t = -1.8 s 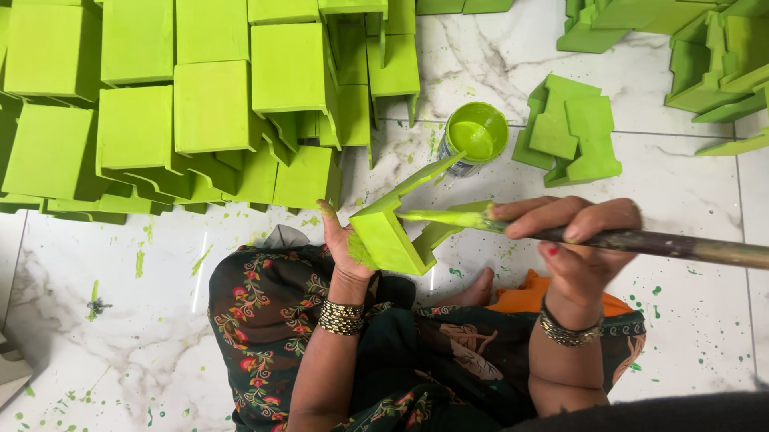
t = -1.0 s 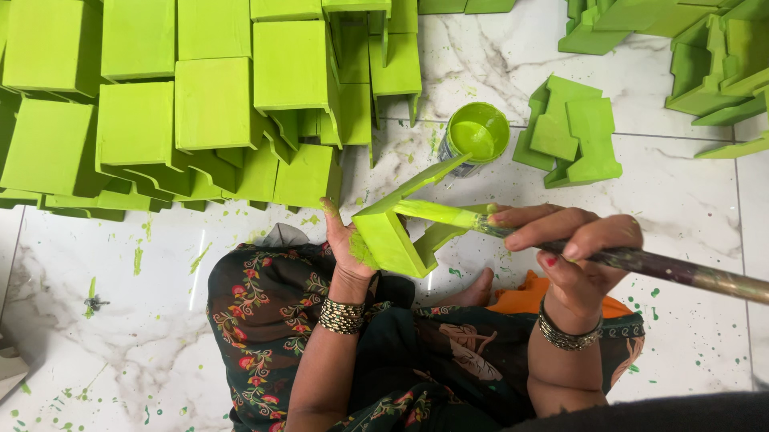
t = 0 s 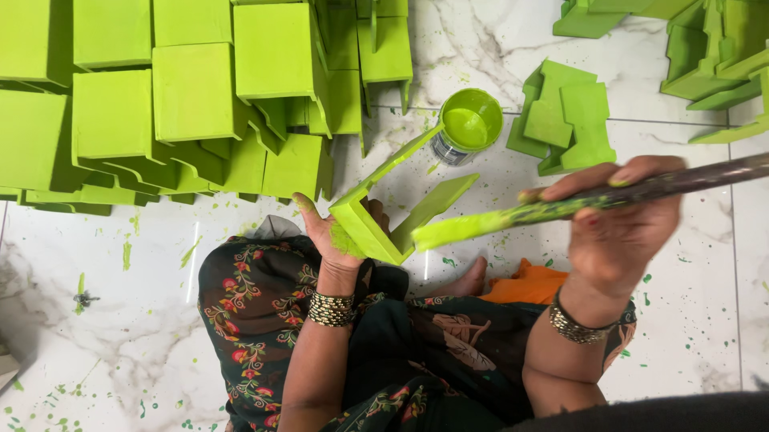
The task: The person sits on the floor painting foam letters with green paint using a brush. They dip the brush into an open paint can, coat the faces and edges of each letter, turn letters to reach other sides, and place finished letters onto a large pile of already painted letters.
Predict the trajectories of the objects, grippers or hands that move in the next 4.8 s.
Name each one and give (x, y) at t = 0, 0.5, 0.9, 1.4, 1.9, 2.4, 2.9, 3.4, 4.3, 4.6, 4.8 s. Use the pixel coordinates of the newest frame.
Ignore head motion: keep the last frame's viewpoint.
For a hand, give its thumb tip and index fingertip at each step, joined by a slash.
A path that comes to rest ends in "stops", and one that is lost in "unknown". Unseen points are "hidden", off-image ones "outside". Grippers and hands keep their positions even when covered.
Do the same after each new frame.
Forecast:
green U-shaped foam letter: (382, 222) (378, 222) (375, 220) (375, 221) (367, 221) (367, 223) (369, 219) (377, 219) (380, 224) (392, 221) (394, 233)
long dark-handled paintbrush: (601, 199) (605, 212) (568, 239) (607, 192) (610, 192) (610, 208) (624, 212) (618, 201) (571, 239) (605, 247) (565, 201)
left hand: (292, 200)/(360, 208) (285, 200)/(351, 214) (282, 201)/(352, 202) (282, 202)/(347, 212) (274, 206)/(333, 216) (273, 207)/(335, 210) (275, 203)/(334, 220) (279, 202)/(361, 210) (289, 206)/(359, 206) (302, 203)/(375, 202) (302, 204)/(376, 208)
right hand: (582, 207)/(619, 176) (555, 212)/(596, 193) (509, 243)/(527, 226) (556, 190)/(594, 181) (579, 189)/(621, 174) (575, 200)/(610, 193) (587, 206)/(624, 205) (594, 200)/(642, 187) (562, 245)/(605, 237) (611, 258)/(651, 251) (583, 243)/(589, 192)

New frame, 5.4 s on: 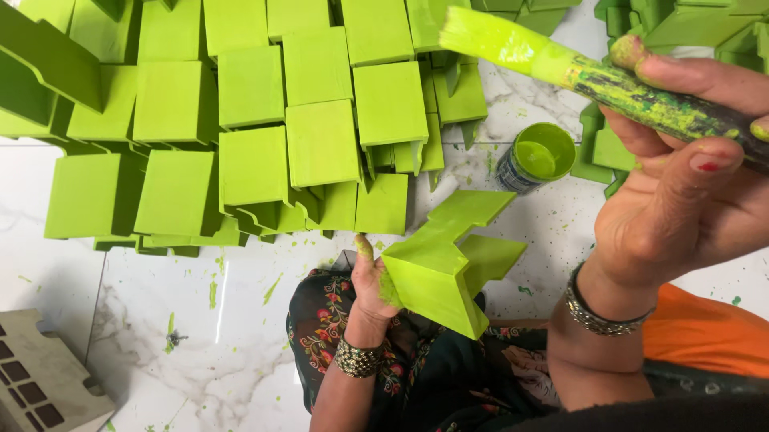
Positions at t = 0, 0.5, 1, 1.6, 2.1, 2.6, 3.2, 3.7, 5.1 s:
green U-shaped foam letter: (447, 260) (486, 259) (473, 228) (470, 204) (463, 189) (466, 207) (487, 202) (483, 201) (476, 197)
long dark-handled paintbrush: (667, 112) (684, 135) (593, 138) (616, 138) (625, 139) (569, 149) (596, 146) (618, 139) (630, 142)
left hand: (356, 239)/(418, 238) (426, 221)/(483, 231) (432, 222)/(456, 209) (429, 207)/(453, 195) (411, 197)/(447, 183) (421, 212)/(447, 198) (433, 215)/(460, 199) (421, 212)/(456, 194) (390, 200)/(454, 173)
right hand: (713, 147)/(729, 87) (650, 125)/(691, 121) (563, 136)/(575, 130) (584, 134)/(599, 130) (614, 133)/(630, 130) (540, 159)/(551, 148) (569, 160)/(578, 146) (580, 151)/(596, 136) (645, 137)/(643, 131)

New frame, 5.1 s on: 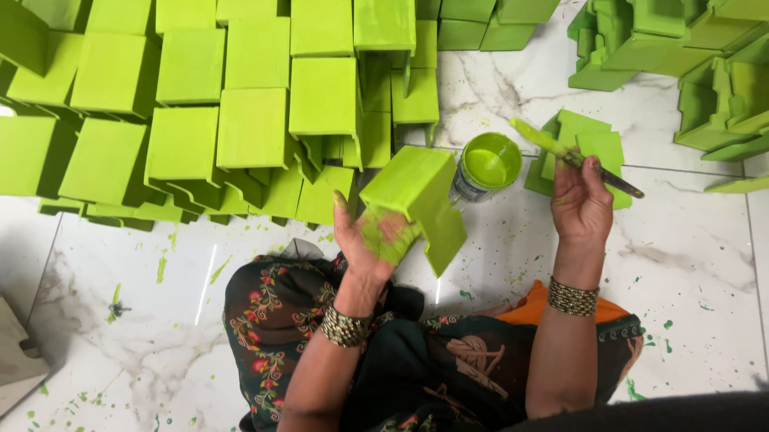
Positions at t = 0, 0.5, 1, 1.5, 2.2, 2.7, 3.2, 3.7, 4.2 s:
green U-shaped foam letter: (418, 198) (418, 203) (426, 209) (427, 215) (426, 209) stops
long dark-handled paintbrush: (578, 161) (556, 206) (586, 249) (594, 266) (525, 333) (574, 298) (524, 335) (530, 337) (533, 332)
left hand: (332, 193)/(401, 173) (323, 197)/(394, 193) (328, 199)/(405, 187) (327, 204)/(405, 193) (328, 199)/(406, 187) (325, 201)/(402, 191) (328, 199)/(403, 188) (326, 194)/(405, 186) (327, 189)/(407, 181)
right hand: (591, 156)/(591, 151) (575, 202)/(565, 192) (563, 245)/(597, 239) (548, 240)/(587, 244) (469, 300)/(498, 301) (521, 255)/(554, 259) (470, 301)/(497, 301) (481, 297)/(494, 306) (504, 311)/(507, 325)

